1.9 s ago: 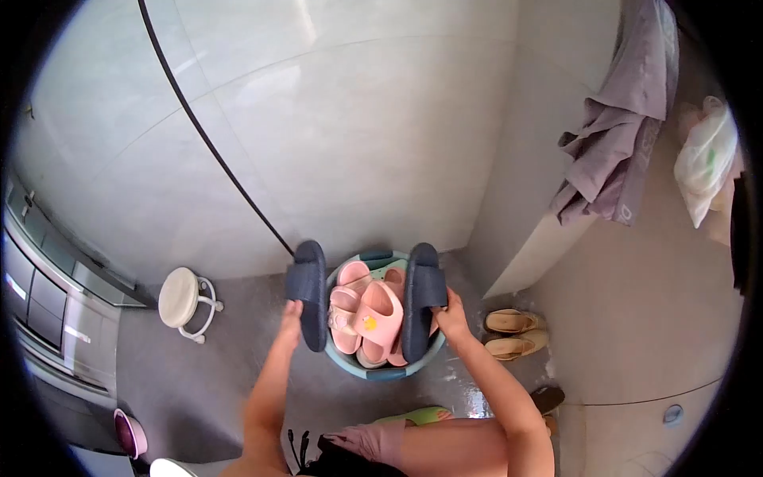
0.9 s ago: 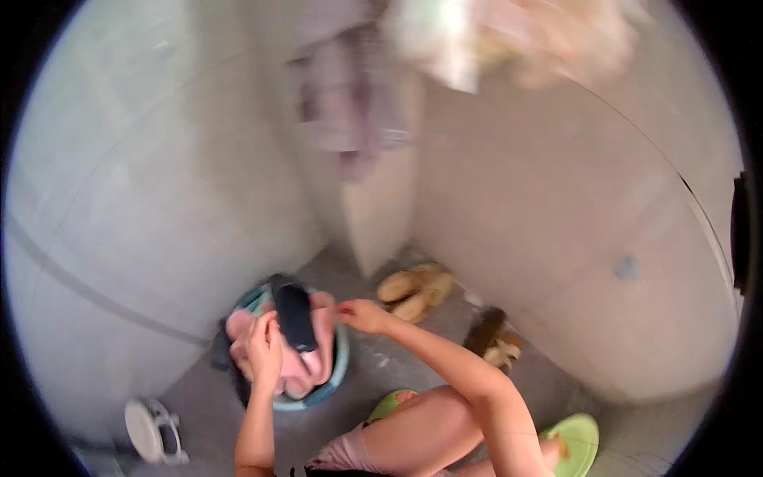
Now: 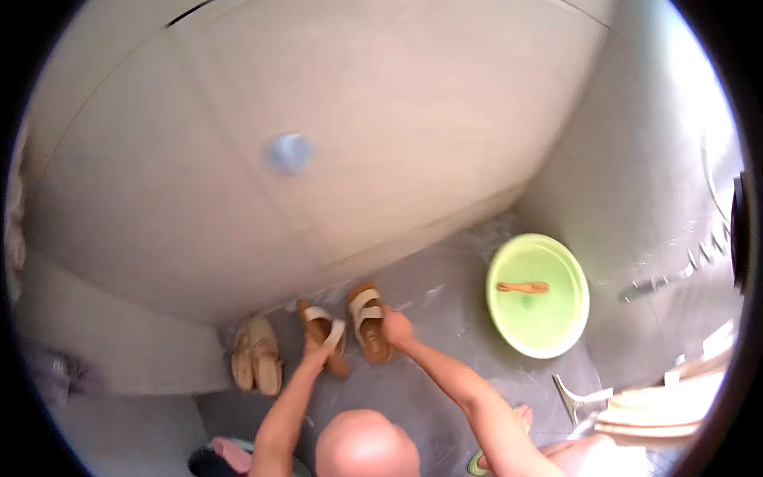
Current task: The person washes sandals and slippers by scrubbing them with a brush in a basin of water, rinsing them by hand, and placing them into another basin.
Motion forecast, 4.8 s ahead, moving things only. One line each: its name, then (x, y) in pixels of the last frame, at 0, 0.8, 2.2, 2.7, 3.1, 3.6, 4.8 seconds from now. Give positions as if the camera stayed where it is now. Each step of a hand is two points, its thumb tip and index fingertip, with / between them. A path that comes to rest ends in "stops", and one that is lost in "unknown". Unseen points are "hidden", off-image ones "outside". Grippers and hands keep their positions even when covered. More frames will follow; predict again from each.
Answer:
brown sandal with white straps: (324, 335) (525, 310) (544, 258) (535, 270) (524, 277) (512, 289) (524, 284)
brown sandal with white straps: (370, 322) (566, 309) (577, 311) (577, 311) (577, 311) (577, 311) (555, 312)
wooden scrub brush: (522, 287) hidden hidden hidden (524, 277) (526, 307) (564, 352)
left hand: (334, 342)/(314, 328) (513, 307)/(510, 300) (519, 272)/(511, 260) (514, 280)/(506, 272) (502, 285)/(495, 277) (498, 291)/(493, 298) (504, 287)/(492, 287)
right hand: (383, 321)/(385, 314) (534, 318)/(548, 306) (521, 290)/(521, 288) (507, 295)/(508, 298) (517, 289)/(513, 290) (543, 317)/(543, 309) (542, 315)/(548, 319)

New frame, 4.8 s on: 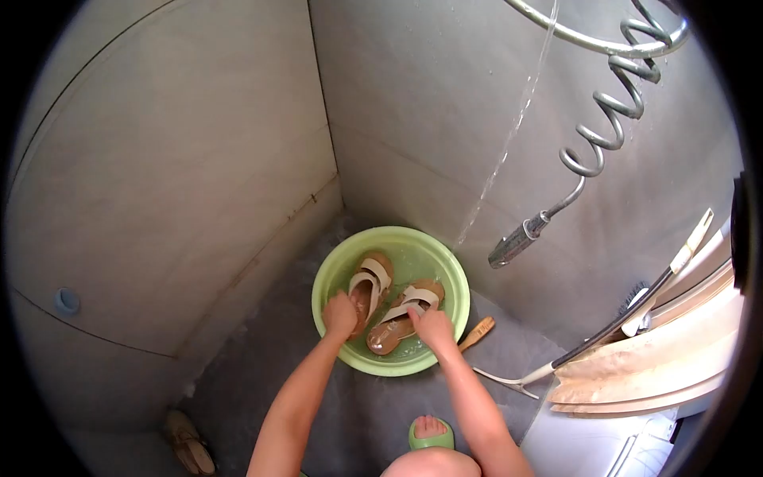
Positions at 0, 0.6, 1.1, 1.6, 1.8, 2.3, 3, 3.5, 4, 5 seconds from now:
brown sandal with white straps: (368, 290) (377, 301) (367, 289) (372, 288) (372, 299) (349, 258) (373, 288) (364, 285) (338, 256) (369, 287)
brown sandal with white straps: (405, 316) (395, 302) (406, 286) (406, 282) (408, 293) (400, 263) (403, 281) (396, 289) (379, 253) (401, 281)
left hand: (357, 298)/(345, 301) (371, 294)/(383, 301) (381, 310)/(364, 288) (388, 308)/(367, 282) (385, 313)/(352, 282) (371, 288)/(324, 256) (382, 306)/(362, 286) (380, 306)/(345, 277) (364, 282)/(310, 246) (383, 299)/(358, 274)
right hand: (411, 316)/(429, 315) (396, 289)/(395, 285) (398, 306)/(412, 281) (397, 307)/(408, 285) (395, 308)/(412, 283) (390, 285)/(421, 246) (396, 314)/(408, 286) (383, 307)/(409, 277) (376, 284)/(416, 237) (395, 310)/(411, 282)

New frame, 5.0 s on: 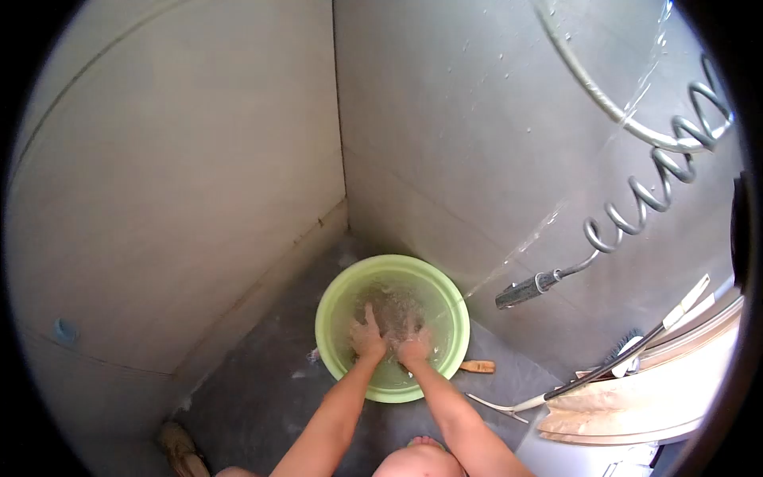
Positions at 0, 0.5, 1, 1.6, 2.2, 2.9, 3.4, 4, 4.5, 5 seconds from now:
brown sandal with white straps: (374, 316) (318, 297) (153, 378) (130, 416) (125, 413) (126, 400) (258, 356) (386, 336) (376, 343) (376, 325)
brown sandal with white straps: (408, 315) (370, 305) (174, 366) (134, 415) (123, 405) (128, 401) (293, 337) (392, 330) (392, 333) (402, 325)
left hand: (388, 328)/(363, 303) (332, 326)/(281, 279) (169, 402)/(140, 364) (131, 420)/(126, 404) (103, 407)/(114, 401) (104, 396)/(117, 385) (274, 377)/(258, 319) (382, 329)/(367, 320) (372, 313)/(371, 320) (375, 325)/(355, 307)
right hand: (398, 337)/(414, 312) (359, 328)/(397, 283) (188, 395)/(176, 322) (150, 437)/(122, 393) (115, 400)/(121, 376) (114, 392)/(125, 380) (269, 286)/(300, 278) (386, 315)/(412, 308) (389, 314)/(409, 304) (387, 320)/(410, 301)

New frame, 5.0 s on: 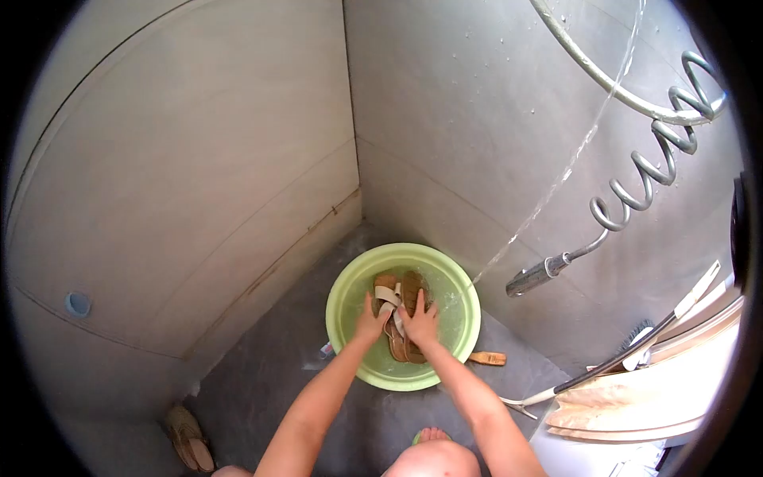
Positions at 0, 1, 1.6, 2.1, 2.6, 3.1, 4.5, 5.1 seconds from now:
brown sandal with white straps: (387, 312) (374, 297) (358, 318) (353, 306) (367, 295) (382, 271) (326, 330) (184, 413)
brown sandal with white straps: (414, 312) (396, 296) (382, 318) (377, 296) (393, 289) (415, 265) (347, 324) (183, 402)
left hand: (387, 312)/(368, 294) (375, 296)/(372, 286) (373, 308)/(367, 293) (373, 301)/(361, 313) (385, 311)/(354, 302) (398, 322)/(364, 316) (301, 324)/(321, 318) (185, 423)/(187, 404)
right hand: (399, 308)/(423, 289) (381, 312)/(409, 276) (377, 292)/(401, 261) (384, 299)/(396, 285) (411, 271)/(414, 272) (434, 283)/(423, 267) (365, 314)/(355, 312) (177, 391)/(173, 364)

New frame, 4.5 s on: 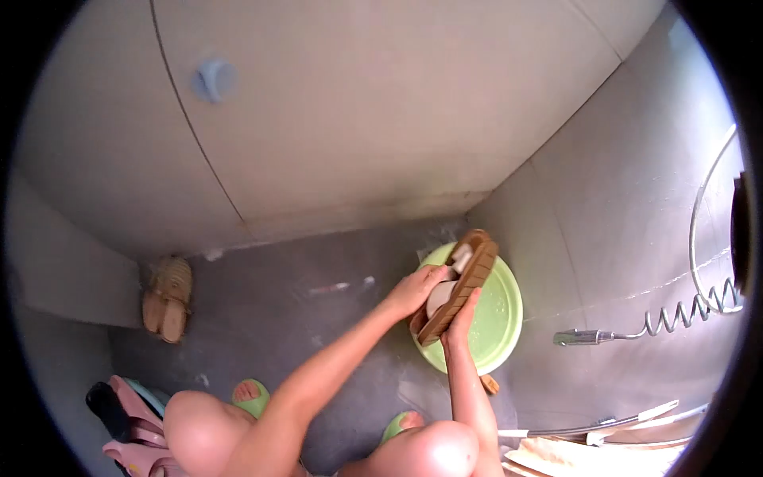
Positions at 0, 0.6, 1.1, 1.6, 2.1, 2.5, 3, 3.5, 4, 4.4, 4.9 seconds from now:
brown sandal with white straps: (442, 284) (239, 281) (124, 383) outside outside outside outside outside hidden hidden hidden
brown sandal with white straps: (460, 289) (256, 271) (108, 346) outside (161, 463) outside outside outside hidden hidden hidden
pair of beige woven shoes: (167, 298) (167, 298) (167, 298) (167, 298) (167, 298) (167, 298) (167, 298) (192, 289) (200, 282) (272, 340) (331, 309)
left hand: (440, 267)/(444, 271) (247, 296)/(249, 273) (134, 412)/(121, 395) outside outside outside (121, 460)/(116, 459) (200, 291)/(184, 281) (172, 279)/(184, 265) (254, 321)/(265, 311) (301, 328)/(307, 276)
right hand: (479, 290)/(459, 283) (263, 257)/(274, 226) (113, 361)/(106, 331) outside (163, 469)/(163, 453) outside/(169, 467) (146, 455)/(144, 438) (278, 318)/(286, 313) (268, 360)/(288, 354) (247, 380)/(268, 362) (342, 328)/(379, 331)

